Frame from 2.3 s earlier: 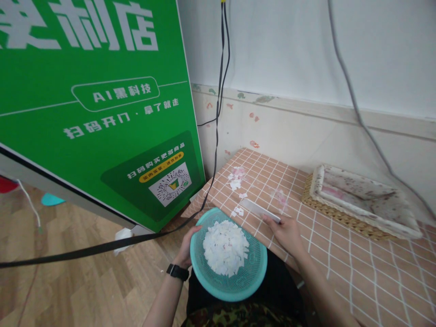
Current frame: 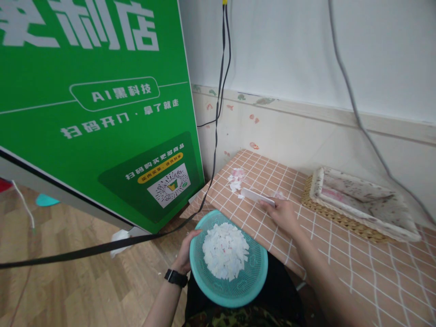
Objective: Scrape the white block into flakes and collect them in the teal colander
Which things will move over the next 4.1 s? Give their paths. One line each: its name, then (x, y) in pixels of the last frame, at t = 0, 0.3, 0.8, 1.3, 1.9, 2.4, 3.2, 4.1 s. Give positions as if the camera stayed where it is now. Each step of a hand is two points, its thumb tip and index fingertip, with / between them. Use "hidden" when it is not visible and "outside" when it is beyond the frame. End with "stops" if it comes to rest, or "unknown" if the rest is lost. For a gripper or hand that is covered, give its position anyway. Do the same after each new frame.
flat white scraper: (257, 197) (256, 200) (254, 207) (252, 211) (251, 212) (250, 213) (273, 177) (259, 176)
left hand: (202, 231)/(206, 235) (202, 231)/(206, 235) (202, 231)/(206, 234) (202, 231)/(206, 233) (202, 230)/(206, 233) (202, 230)/(206, 234) (202, 235)/(206, 237) (206, 242)/(212, 246)
right hand: (264, 201)/(264, 206) (263, 204)/(259, 204) (260, 210)/(258, 214) (259, 215)/(258, 219) (258, 218)/(257, 224) (254, 225)/(250, 222) (276, 183)/(279, 186) (268, 174)/(266, 174)

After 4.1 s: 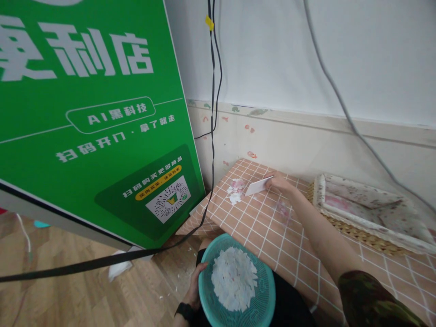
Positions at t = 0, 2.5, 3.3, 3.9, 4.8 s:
teal plastic colander: (236, 283) (236, 286) (236, 290) (235, 291) (233, 292)
flat white scraper: (258, 186) (265, 195) (294, 201) (281, 222) (260, 197)
right hand: (267, 185)/(266, 184) (274, 205)/(270, 202) (300, 216)/(295, 211) (291, 232)/(289, 232) (269, 207)/(266, 198)

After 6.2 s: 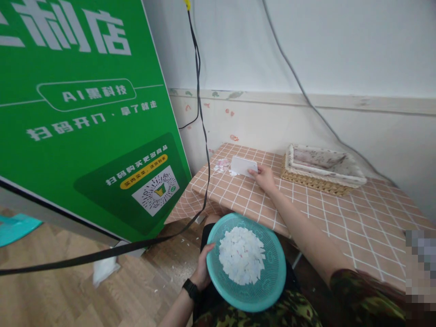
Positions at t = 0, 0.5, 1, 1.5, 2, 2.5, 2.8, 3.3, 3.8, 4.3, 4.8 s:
flat white scraper: (244, 166) (244, 167) (245, 168) (242, 169) (246, 168) (241, 170) (241, 171) (236, 177) stops
right hand: (249, 170)/(249, 167) (249, 171)/(249, 169) (248, 173)/(250, 170) (246, 175)/(246, 171) (250, 172)/(251, 170) (246, 175)/(246, 171) (246, 177)/(246, 173) (244, 181)/(243, 177) stops

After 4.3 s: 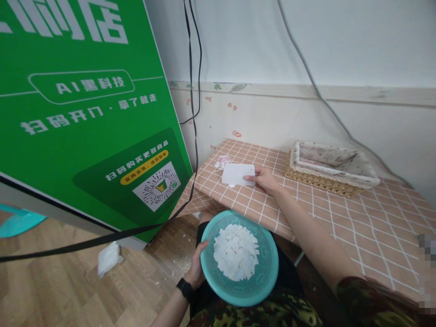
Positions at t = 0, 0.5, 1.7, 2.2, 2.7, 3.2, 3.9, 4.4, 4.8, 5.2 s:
teal plastic colander: (239, 259) (239, 259) (239, 258) (226, 242) (220, 242) stops
flat white scraper: (238, 174) (239, 173) (242, 171) (250, 177) (248, 180) (254, 175) (249, 180) (242, 181) (253, 174) (249, 179)
left hand: (209, 241)/(217, 244) (209, 241)/(217, 243) (209, 241)/(217, 243) (197, 230)/(202, 230) (191, 225)/(194, 225) stops
right hand: (246, 178)/(245, 173) (246, 177)/(244, 173) (250, 176)/(248, 170) (257, 182)/(253, 175) (259, 184)/(253, 176) (261, 181)/(256, 173) (257, 183)/(252, 175) (252, 186)/(247, 178) (259, 178)/(258, 171) (258, 183)/(253, 176)

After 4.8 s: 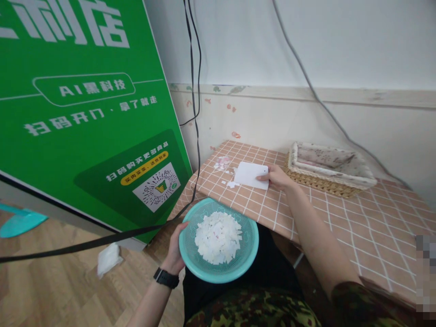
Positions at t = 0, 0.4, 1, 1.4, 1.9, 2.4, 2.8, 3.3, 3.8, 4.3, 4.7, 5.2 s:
flat white scraper: (251, 175) (248, 180) (241, 179) (244, 180) (241, 173) (235, 180) (229, 184) (252, 166) (250, 168) (252, 168) (244, 169) (253, 166)
right hand: (257, 178)/(256, 171) (256, 184)/(252, 176) (248, 184)/(246, 176) (251, 185)/(249, 177) (246, 178)/(245, 169) (242, 185)/(239, 168) (239, 186)/(235, 170) (258, 170)/(259, 157) (257, 170)/(257, 158) (257, 169)/(258, 157) (250, 171)/(250, 158) (259, 169)/(260, 156)

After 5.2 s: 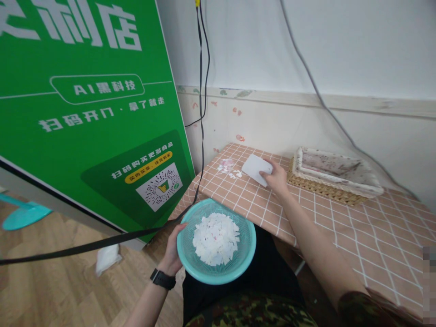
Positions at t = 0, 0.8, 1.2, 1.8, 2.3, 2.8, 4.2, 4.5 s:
flat white scraper: (257, 170) (249, 172) (253, 173) (260, 171) (251, 171) (246, 171) (242, 173) (241, 174)
right hand: (263, 172)/(264, 160) (256, 175)/(256, 162) (261, 175)/(258, 163) (264, 172)/(263, 160) (257, 173)/(257, 161) (251, 173)/(252, 164) (249, 176)/(245, 168) (248, 177)/(244, 169)

